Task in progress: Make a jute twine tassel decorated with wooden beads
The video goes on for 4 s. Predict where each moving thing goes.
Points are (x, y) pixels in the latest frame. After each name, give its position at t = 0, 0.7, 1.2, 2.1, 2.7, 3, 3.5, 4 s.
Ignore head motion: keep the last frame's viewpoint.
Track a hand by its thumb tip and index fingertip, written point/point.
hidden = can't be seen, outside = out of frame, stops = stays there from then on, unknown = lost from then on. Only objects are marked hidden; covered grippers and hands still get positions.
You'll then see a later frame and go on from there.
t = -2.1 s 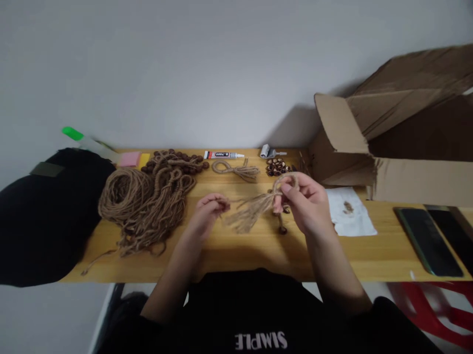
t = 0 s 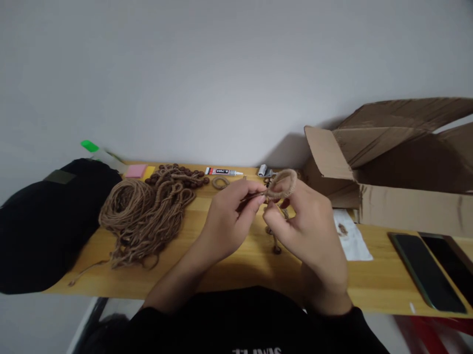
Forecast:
looped jute twine tassel: (275, 189) (258, 183) (249, 190) (248, 190) (250, 193) (247, 181) (269, 167) (249, 186)
left hand: (263, 197)/(270, 196) (258, 188)/(254, 191) (258, 187)/(253, 188) (255, 191)/(254, 192) (262, 190)/(266, 183) (255, 181)/(259, 171) (260, 194)/(269, 164) (246, 184)/(252, 186)
right hand: (269, 203)/(270, 206) (265, 185)/(268, 187) (274, 192)/(270, 182) (285, 184)/(285, 178) (268, 183)/(268, 174) (266, 191)/(261, 191) (255, 181)/(257, 188) (246, 189)/(244, 193)

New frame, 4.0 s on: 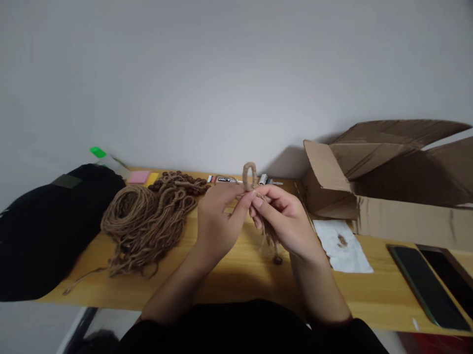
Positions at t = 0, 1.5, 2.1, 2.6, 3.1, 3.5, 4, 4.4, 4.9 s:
looped jute twine tassel: (254, 195) (258, 188) (282, 200) (267, 184) (264, 180) (263, 185) (258, 206) (252, 220) (257, 232)
left hand: (251, 193)/(257, 195) (258, 197)/(260, 207) (285, 219)/(283, 236) (279, 189)/(276, 204) (267, 189)/(270, 189) (262, 198)/(260, 202) (248, 210)/(251, 215) (255, 215)/(250, 220) (270, 223)/(256, 220)
right hand: (252, 198)/(249, 201) (266, 199)/(263, 209) (290, 207)/(286, 210) (274, 193)/(268, 196) (273, 189)/(267, 189) (270, 195)/(265, 197) (260, 211)/(256, 218) (258, 220)/(254, 225) (268, 229)/(265, 232)

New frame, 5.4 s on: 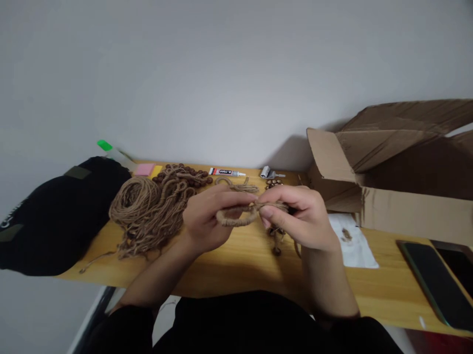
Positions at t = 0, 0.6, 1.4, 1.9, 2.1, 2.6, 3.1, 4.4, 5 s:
looped jute twine tassel: (250, 212) (248, 192) (224, 183) (232, 171) (236, 167) (247, 169) (241, 189) (208, 217) (210, 224)
left hand: (246, 203)/(261, 199) (257, 195)/(253, 191) (236, 187)/(228, 189) (233, 180)/(236, 185) (236, 182)/(244, 188) (244, 191)/(252, 194) (231, 200)/(235, 217) (194, 217)/(195, 215) (205, 226)/(209, 222)
right hand: (259, 208)/(258, 216) (261, 193)/(256, 197) (234, 184)/(233, 195) (239, 183)/(236, 184) (247, 181)/(243, 181) (253, 182)/(251, 195) (244, 192)/(244, 212) (211, 219)/(207, 217) (259, 228)/(258, 235)

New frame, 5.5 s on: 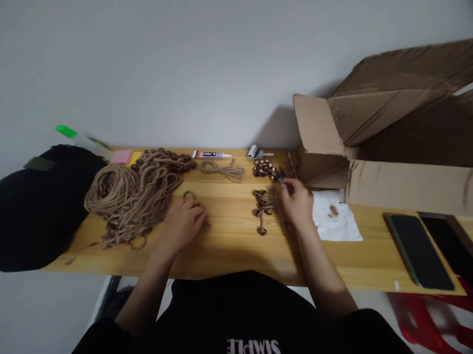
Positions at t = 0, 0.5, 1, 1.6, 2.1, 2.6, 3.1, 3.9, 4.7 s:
jute tassel with wooden beads: (265, 205) (268, 209) (262, 225) (260, 225) (260, 223) stops
left hand: (207, 212)/(207, 214) (266, 198)/(268, 199) (248, 212)/(256, 214) (250, 211)/(254, 215) (250, 209)/(257, 207) (252, 210)/(258, 209) (254, 211)/(258, 211) (259, 211)/(260, 213) (258, 210)/(260, 213)
right hand: (283, 185)/(281, 181) (282, 196)/(277, 193) (270, 204)/(265, 203) (265, 213)/(264, 214) (264, 214)/(261, 212) (269, 213)/(262, 209) (271, 208)/(266, 208) (262, 212)/(262, 208) (263, 215)/(261, 208)

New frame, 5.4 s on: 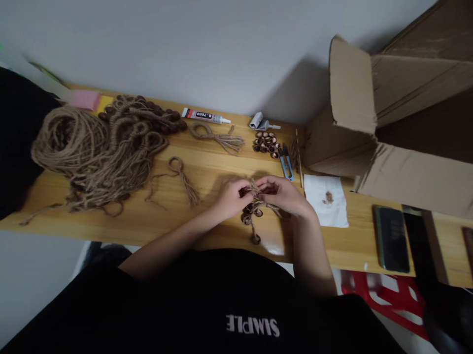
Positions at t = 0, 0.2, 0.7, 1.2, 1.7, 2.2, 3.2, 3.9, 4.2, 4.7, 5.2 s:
left hand: (251, 193)/(253, 194) (250, 193)/(254, 191) (256, 195)/(252, 195) (254, 192)/(252, 194) (252, 190)/(254, 190) (250, 191)/(254, 190) (247, 191)/(253, 190) (251, 190)/(253, 190) (250, 189)/(252, 189) (249, 188)/(255, 185) (248, 187)/(254, 182)
right hand: (258, 198)/(255, 188) (261, 198)/(255, 188) (259, 197)/(256, 187) (259, 196)/(257, 189) (256, 194)/(256, 186) (261, 194)/(257, 186) (265, 179)/(266, 175) (259, 186)/(255, 182) (258, 190)/(252, 191) (258, 192)/(255, 191) (259, 189)/(258, 191)

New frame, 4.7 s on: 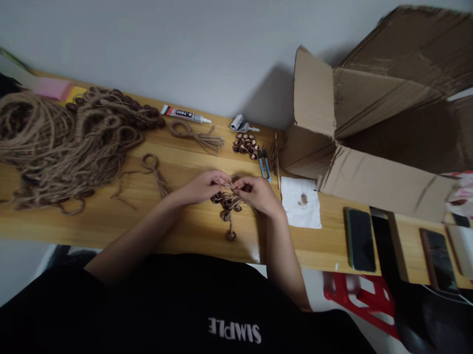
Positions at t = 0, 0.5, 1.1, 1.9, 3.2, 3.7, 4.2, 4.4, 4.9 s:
left hand: (225, 187)/(231, 185) (224, 186)/(231, 182) (226, 186)/(231, 185) (226, 187)/(230, 186) (253, 170)/(256, 168) (252, 165)/(255, 161) (251, 165)/(250, 163) (243, 166)/(241, 166) (223, 167)/(231, 162)

